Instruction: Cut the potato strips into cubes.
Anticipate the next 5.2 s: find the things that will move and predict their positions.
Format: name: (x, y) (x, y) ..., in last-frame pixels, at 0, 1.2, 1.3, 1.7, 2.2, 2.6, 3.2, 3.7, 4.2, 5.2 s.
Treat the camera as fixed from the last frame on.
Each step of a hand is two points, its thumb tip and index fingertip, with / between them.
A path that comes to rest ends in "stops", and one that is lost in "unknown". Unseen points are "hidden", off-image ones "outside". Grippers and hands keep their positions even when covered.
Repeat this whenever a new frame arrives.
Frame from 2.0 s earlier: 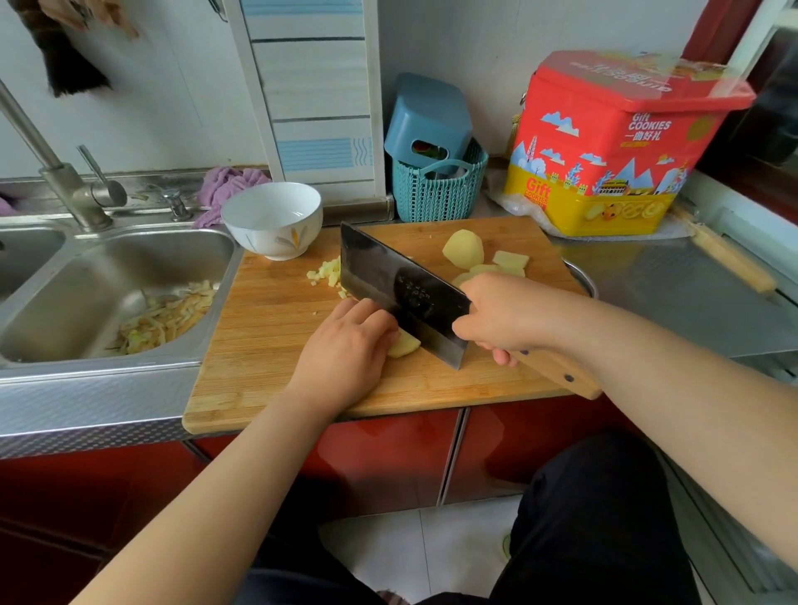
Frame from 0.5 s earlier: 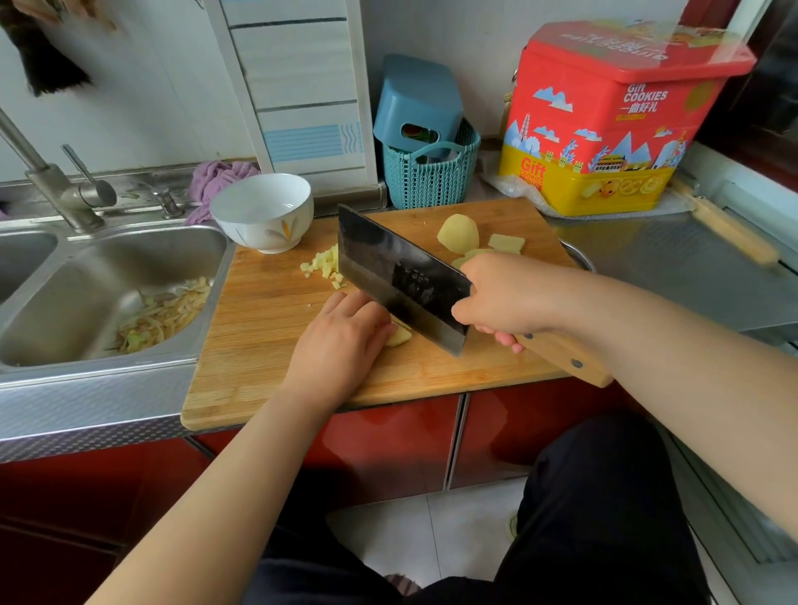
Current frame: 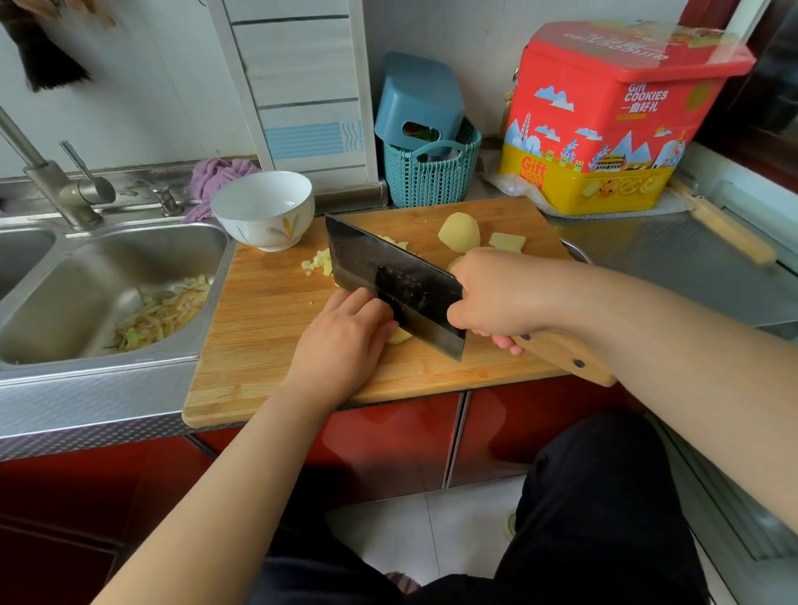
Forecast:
cleaver with wooden handle: (426, 299) (442, 305) (438, 300) (424, 308) (418, 312) (429, 306) (415, 305) (409, 308) (413, 310) (413, 299)
left hand: (391, 320)/(383, 320) (387, 328)/(379, 328) (382, 326)/(377, 327) (384, 329)/(379, 325) (388, 324)/(379, 325) (376, 332)/(375, 331) (376, 331)/(374, 330) (376, 332)/(374, 329) (378, 327)/(374, 326) (450, 247)/(395, 285)
right hand: (457, 305)/(473, 316) (474, 319)/(484, 326) (470, 313)/(483, 325) (456, 314)/(469, 326) (454, 319)/(465, 333) (461, 317)/(478, 330) (436, 307)/(464, 325) (436, 315)/(452, 330) (439, 314)/(456, 330) (404, 309)/(425, 289)

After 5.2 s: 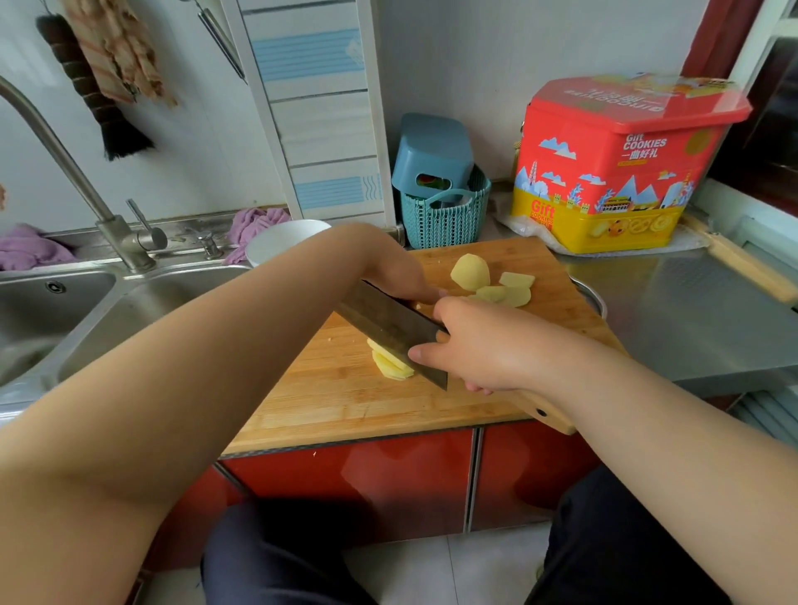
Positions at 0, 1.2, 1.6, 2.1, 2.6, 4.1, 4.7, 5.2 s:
cleaver with wooden handle: (416, 338) (466, 297) (479, 286) (477, 279) (468, 289) (469, 305) (447, 321) (456, 323)
bunch of potato strips: (390, 362) (406, 359) (415, 351) (403, 352) (408, 344) (414, 348) stops
left hand: (453, 289)/(404, 324) (419, 389)/(425, 318) (437, 370)/(440, 316) (395, 373)/(419, 327) (415, 354)/(404, 317) (424, 363)/(408, 340) (425, 355)/(418, 351) (421, 354)/(413, 348)
right hand: (407, 347)/(429, 328) (464, 308)/(480, 308) (481, 301)/(493, 298) (478, 297)/(491, 294) (469, 304)/(479, 291) (486, 313)/(498, 320) (467, 319)/(481, 328) (481, 333)/(488, 340)

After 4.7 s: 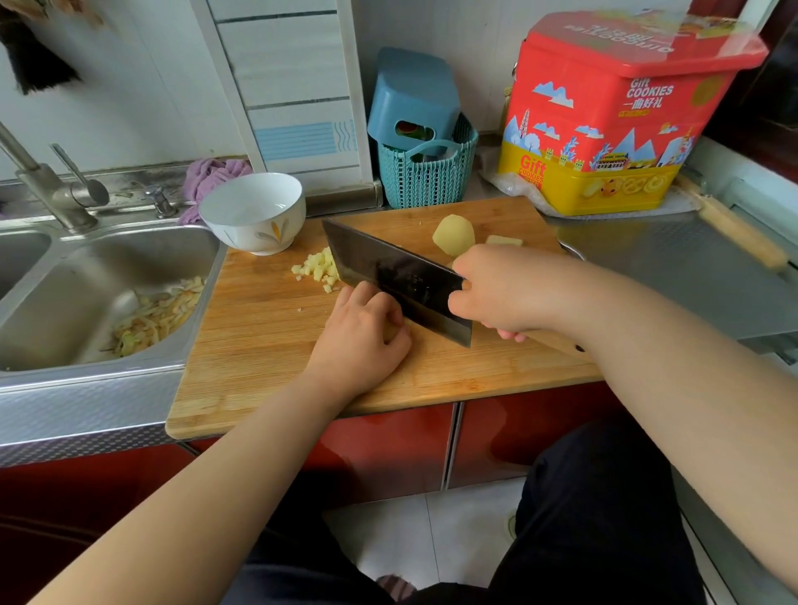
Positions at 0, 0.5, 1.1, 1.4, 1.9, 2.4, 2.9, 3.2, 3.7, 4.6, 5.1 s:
cleaver with wooden handle: (430, 292) (440, 293) (430, 291) (424, 302) (440, 285) (423, 297) (419, 308) (425, 305) (414, 303) (428, 302) (412, 302)
left hand: (405, 327)/(397, 323) (401, 327)/(392, 321) (396, 328)/(391, 324) (396, 328)/(390, 325) (388, 326)/(381, 323) (386, 327)/(380, 327) (387, 328)/(382, 325) (383, 328)/(376, 324) (381, 331)/(377, 332) stops
right hand: (452, 290)/(468, 300) (467, 304)/(474, 312) (458, 299)/(461, 306) (454, 307)/(470, 320) (465, 297)/(476, 308) (451, 300)/(453, 307) (450, 315)/(467, 332) (449, 312)/(469, 327) (438, 310)/(461, 325) (451, 308)/(467, 321) (437, 304)/(452, 316)

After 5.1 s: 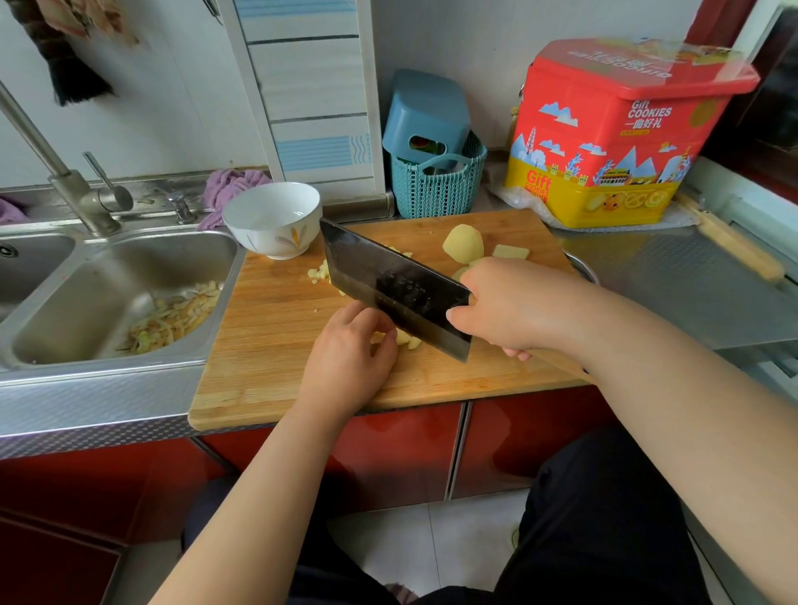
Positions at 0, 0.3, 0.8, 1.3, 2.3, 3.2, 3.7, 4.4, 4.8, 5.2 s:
cleaver with wooden handle: (428, 302) (422, 310) (426, 300) (412, 310) (436, 267) (456, 293) (469, 300) (508, 227) (512, 216) (487, 211)
bunch of potato strips: (399, 337) (400, 340) (392, 335) (390, 342) (404, 333) (404, 333) (404, 333) (399, 300) (380, 263) (356, 280)
left hand: (391, 331)/(387, 335) (384, 336)/(388, 334) (376, 330)/(377, 331) (374, 336)/(378, 338) (375, 344)/(383, 311) (405, 286)/(414, 252) (380, 261)/(388, 272) (439, 311)/(432, 306) (397, 276)/(396, 264) (369, 232)/(357, 250)
right hand: (451, 303)/(465, 315) (448, 311)/(468, 325) (446, 308)/(460, 322) (438, 312)/(455, 318) (461, 286)/(468, 296) (491, 309)/(490, 286) (525, 320)/(527, 294) (550, 256)/(561, 247) (546, 254)/(558, 239) (525, 252)/(536, 228)

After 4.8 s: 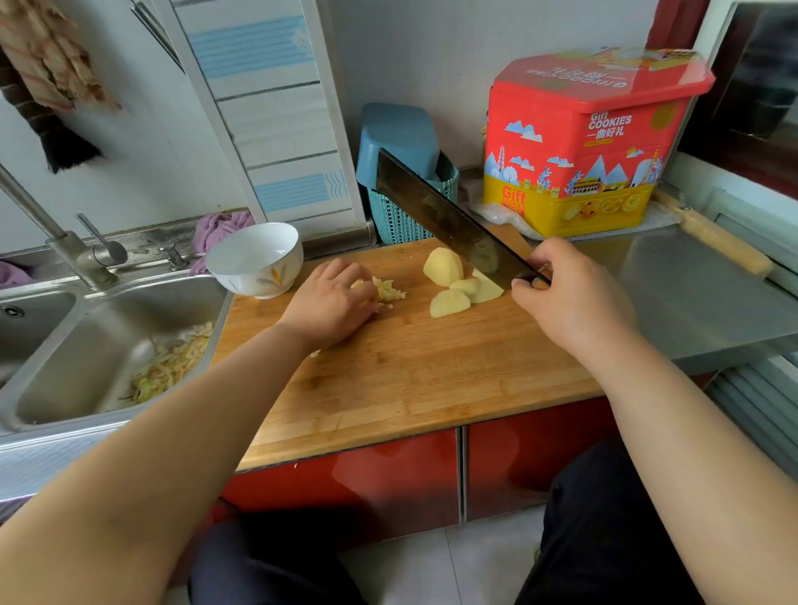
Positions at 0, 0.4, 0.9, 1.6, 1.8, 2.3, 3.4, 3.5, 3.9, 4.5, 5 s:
cleaver with wooden handle: (475, 241) (451, 238) (505, 223) (558, 242) (562, 243) (561, 250) (574, 250) (573, 251) (572, 250) (569, 249) (565, 249)
bunch of potato strips: (359, 294) (336, 314) hidden hidden hidden hidden hidden hidden hidden hidden hidden
half-round potato slice: (449, 303) (449, 303) (449, 303) (451, 301) (457, 325) stops
long potato slice: (464, 287) (464, 287) (464, 287) (464, 287) (464, 287) (468, 290) (494, 286) (494, 286) (494, 286) (494, 286) (504, 286)
squarish potato slice: (486, 278) (486, 278) (486, 278) (486, 278) (486, 278) (486, 278) (496, 259) (491, 262) (481, 280) (487, 282) (492, 283)
left hand: (376, 306)/(375, 294) (343, 267)/(335, 284) (418, 287)/(411, 262) (462, 298)/(457, 288) (494, 308)/(468, 298) (473, 304)/(472, 276) (500, 245)/(505, 249) (503, 256)/(503, 260) (510, 280)/(501, 267) (502, 273)/(492, 257) (506, 297)/(497, 260)
right hand: (513, 275)/(524, 259) (491, 275)/(501, 250) (520, 259)/(535, 245) (566, 274)/(576, 264) (572, 275)/(579, 268) (571, 281)/(577, 276) (577, 281)/(585, 282) (577, 280)/(586, 279) (577, 281)/(585, 281) (575, 280)/(596, 266) (573, 279)/(585, 272)

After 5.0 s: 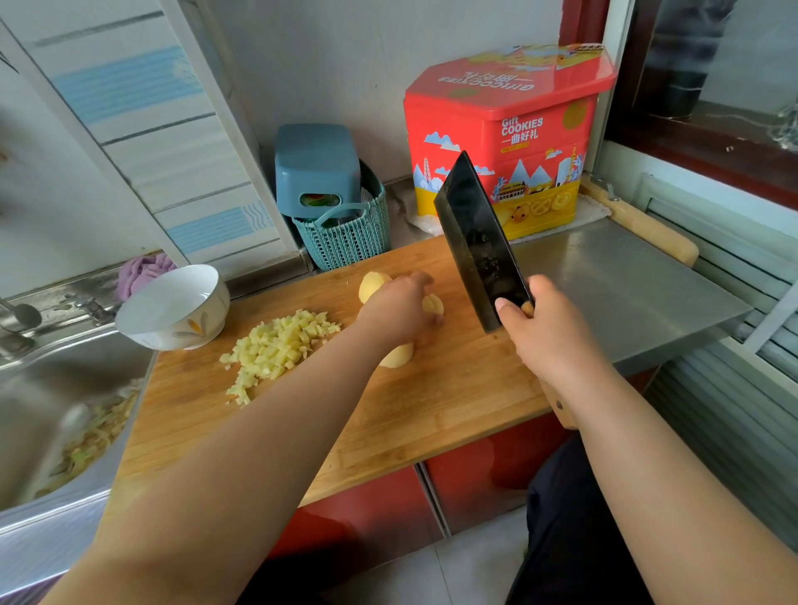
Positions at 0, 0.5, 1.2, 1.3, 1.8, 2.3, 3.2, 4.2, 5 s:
cleaver with wooden handle: (489, 264) (477, 268) (448, 284) (449, 284) (447, 284) (448, 283) (429, 286) (406, 360) (413, 358)
half-round potato slice: (397, 355) (371, 373) (334, 399) (333, 401) (365, 383) (375, 386) (375, 387) (322, 401) (334, 399)
long potato slice: (431, 311) (419, 349) (376, 403) stops
squarish potato slice: (428, 303) (415, 340) (377, 386) stops
rounded potato slice: (431, 307) (419, 342) (385, 387) stops
left hand: (442, 317)/(430, 278) (423, 356)/(424, 319) (357, 422)/(353, 371) (350, 426)/(355, 372) (390, 396)/(365, 370) (384, 403)/(377, 372) (385, 410)/(389, 364) (342, 421)/(331, 387) (345, 418)/(337, 386)
right hand: (498, 297)/(513, 285) (486, 298)/(503, 275) (456, 311)/(466, 297) (457, 310)/(467, 297) (456, 310)/(467, 306) (457, 313)/(469, 300) (450, 316)/(459, 321) (425, 355)/(459, 362) (430, 356)/(457, 365)

